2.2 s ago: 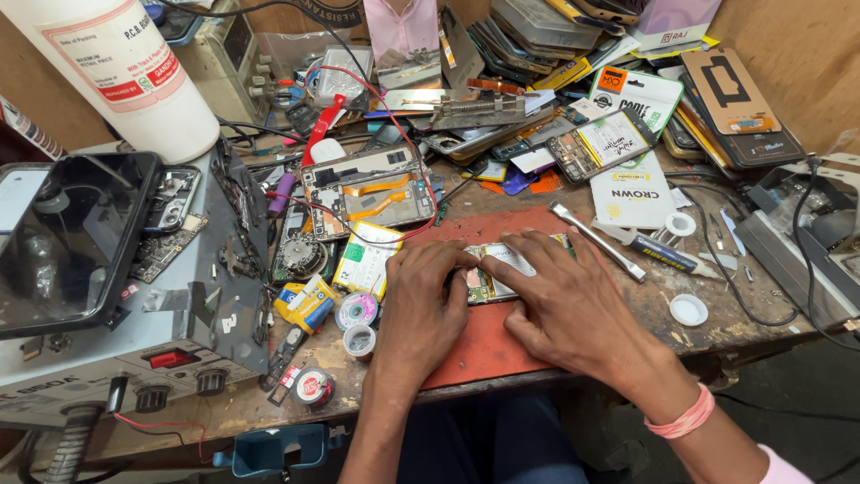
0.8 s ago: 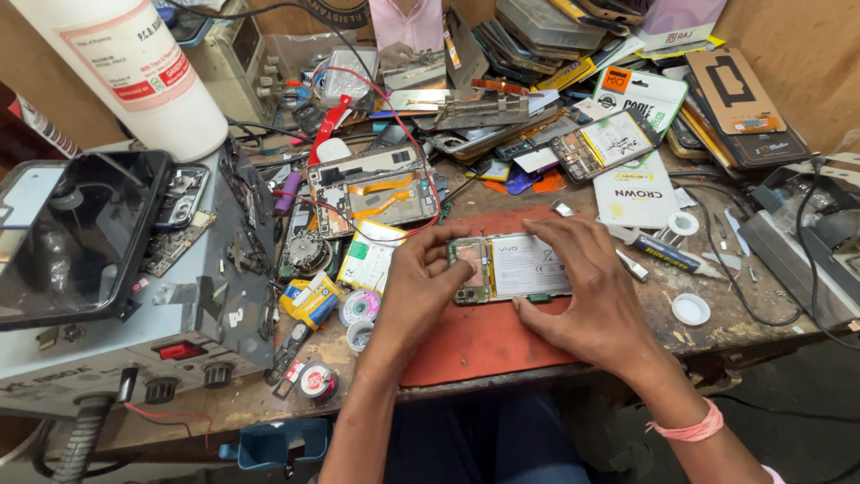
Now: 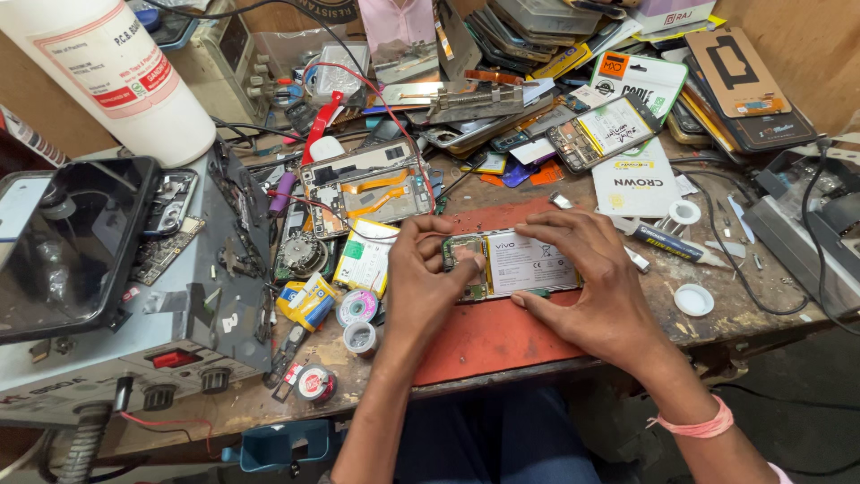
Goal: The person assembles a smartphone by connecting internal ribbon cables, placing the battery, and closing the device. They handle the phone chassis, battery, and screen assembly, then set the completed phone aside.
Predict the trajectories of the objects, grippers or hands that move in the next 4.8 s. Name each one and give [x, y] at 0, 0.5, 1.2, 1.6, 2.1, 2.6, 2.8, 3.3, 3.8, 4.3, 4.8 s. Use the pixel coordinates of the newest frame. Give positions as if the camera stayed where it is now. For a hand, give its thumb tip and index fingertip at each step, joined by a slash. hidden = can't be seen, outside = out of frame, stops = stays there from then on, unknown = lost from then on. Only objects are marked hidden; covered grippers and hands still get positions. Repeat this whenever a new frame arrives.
opened Vivo smartphone with black screen: [516, 262] [522, 256] [535, 249] [535, 250] [534, 249] [535, 249] [534, 249] [533, 250] [530, 252] stops
left hand: [473, 257]/[450, 231] [475, 246]/[449, 231] [474, 282]/[464, 251] [475, 283]/[469, 267] [472, 285]/[468, 269] [474, 283]/[470, 265] [474, 283]/[468, 264] [472, 284]/[466, 274] [480, 274]/[450, 219] [491, 252]/[484, 223] [487, 252]/[481, 226]
right hand: [518, 298]/[522, 229] [542, 264]/[555, 204] [550, 254]/[569, 201] [550, 256]/[568, 202] [550, 256]/[569, 200] [549, 257]/[567, 201] [549, 258]/[567, 202] [552, 259]/[565, 200] [551, 259]/[563, 202] [549, 262]/[559, 212] [551, 262]/[560, 221]

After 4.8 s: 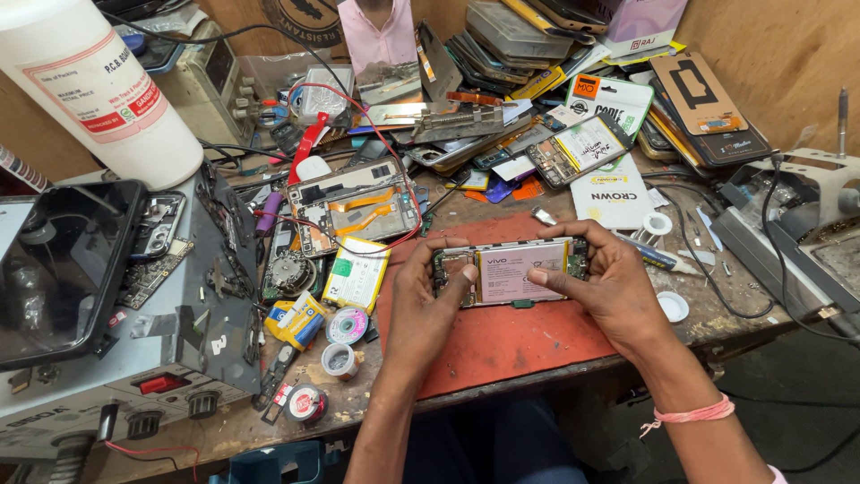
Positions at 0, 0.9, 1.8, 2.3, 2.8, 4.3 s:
opened Vivo smartphone with black screen: [512, 273] [493, 266] [498, 243] [475, 233] [470, 228] [493, 275]
left hand: [472, 270]/[466, 245] [441, 260]/[437, 231] [475, 258]/[455, 223] [475, 227]/[463, 201] [466, 190]/[469, 188] [500, 238]/[512, 225]
right hand: [534, 278]/[541, 238] [542, 296]/[504, 246] [527, 262]/[532, 247] [499, 261]/[516, 231] [545, 235]/[515, 224] [532, 275]/[492, 209]

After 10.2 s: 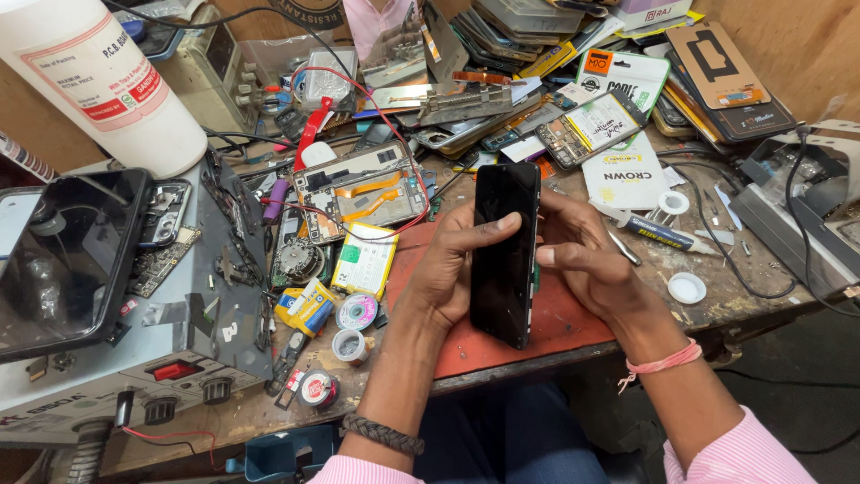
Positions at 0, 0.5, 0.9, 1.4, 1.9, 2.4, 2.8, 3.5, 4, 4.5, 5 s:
opened Vivo smartphone with black screen: [505, 254] [505, 256] [503, 254] [500, 255] [499, 256] [498, 254] [498, 256] [495, 242] [481, 213] [487, 197] [462, 204]
left hand: [513, 218]/[521, 212] [515, 219]/[524, 212] [516, 221]/[527, 210] [514, 219]/[524, 215] [514, 219]/[521, 214] [512, 219]/[520, 217] [510, 222]/[519, 219] [503, 210]/[508, 198] [478, 189]/[468, 186] [512, 203]/[507, 204] [445, 194]/[459, 208]
right hand: [549, 259]/[503, 197] [543, 261]/[500, 193] [541, 254]/[502, 191] [539, 252]/[500, 190] [542, 252]/[499, 191] [545, 249]/[499, 191] [536, 252]/[499, 193] [545, 234]/[502, 191] [494, 244]/[492, 215] [529, 223]/[502, 190] [476, 258]/[475, 194]

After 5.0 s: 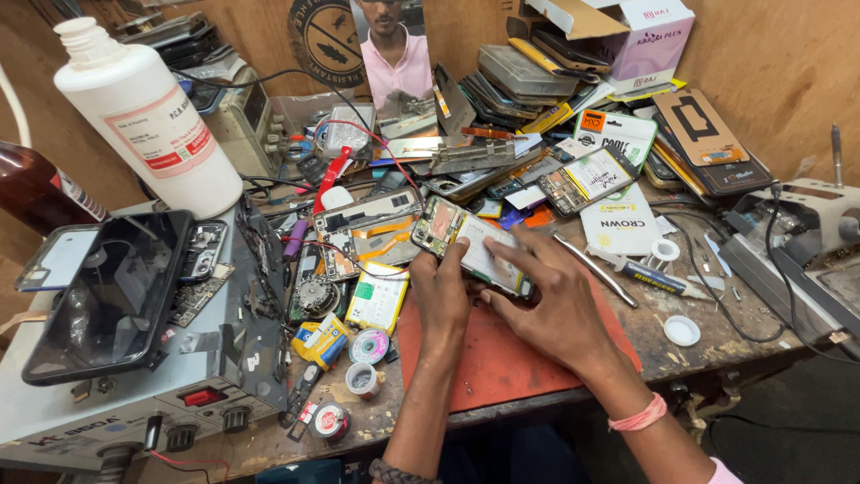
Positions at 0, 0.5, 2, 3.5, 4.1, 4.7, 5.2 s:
opened Vivo smartphone with black screen: [476, 249] [462, 241] [447, 218] [452, 218] [456, 217] [456, 217] [463, 218]
white battery with yellow edges and green sticker: [378, 297] [378, 297] [378, 297] [378, 297] [378, 297] [381, 284] [395, 289]
left hand: [460, 239]/[473, 251] [464, 221]/[447, 229] [477, 255]/[455, 246] [472, 268]/[463, 259] [359, 261]/[356, 239] [403, 300]/[354, 263] [376, 269]/[365, 248]
right hand: [489, 299]/[488, 240] [484, 283]/[475, 225] [476, 256]/[475, 219] [477, 253]/[474, 235] [478, 253]/[478, 234] [477, 254]/[476, 233] [526, 203]/[542, 172]

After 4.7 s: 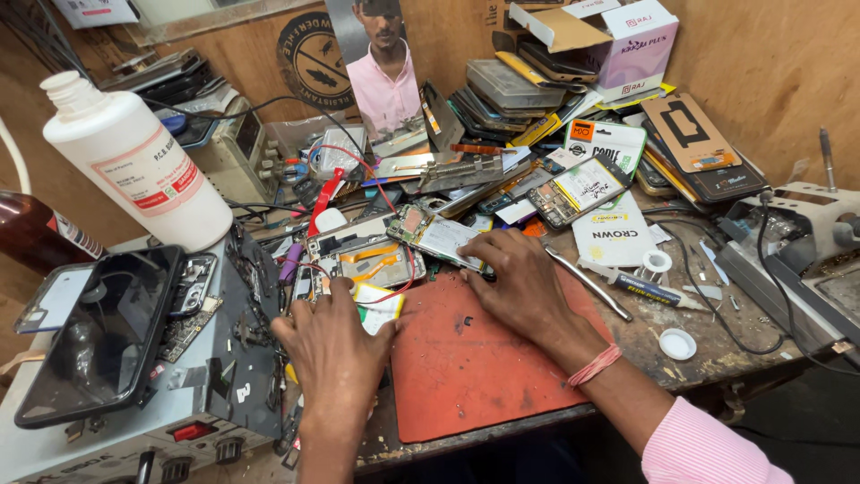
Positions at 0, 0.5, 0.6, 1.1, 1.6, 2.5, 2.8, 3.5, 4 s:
opened smartphone with handwriting on its battery: [579, 190] [579, 190] [603, 180] [590, 180] [520, 292] [499, 339] [503, 318] stops
left hand: [394, 325]/[343, 290] [365, 295]/[354, 274] [367, 299]/[355, 280] [435, 310]/[416, 274] [479, 347]/[454, 299] [500, 379]/[452, 272] [489, 346]/[465, 263] [462, 332]/[447, 277] [457, 314]/[457, 304]
right hand: [467, 275]/[465, 254] [514, 222]/[528, 190] [524, 220]/[548, 176] [553, 203]/[568, 182] [535, 335]/[519, 288] [532, 357]/[505, 293] [524, 345]/[527, 280] [514, 362]/[515, 288] [515, 357]/[529, 288]

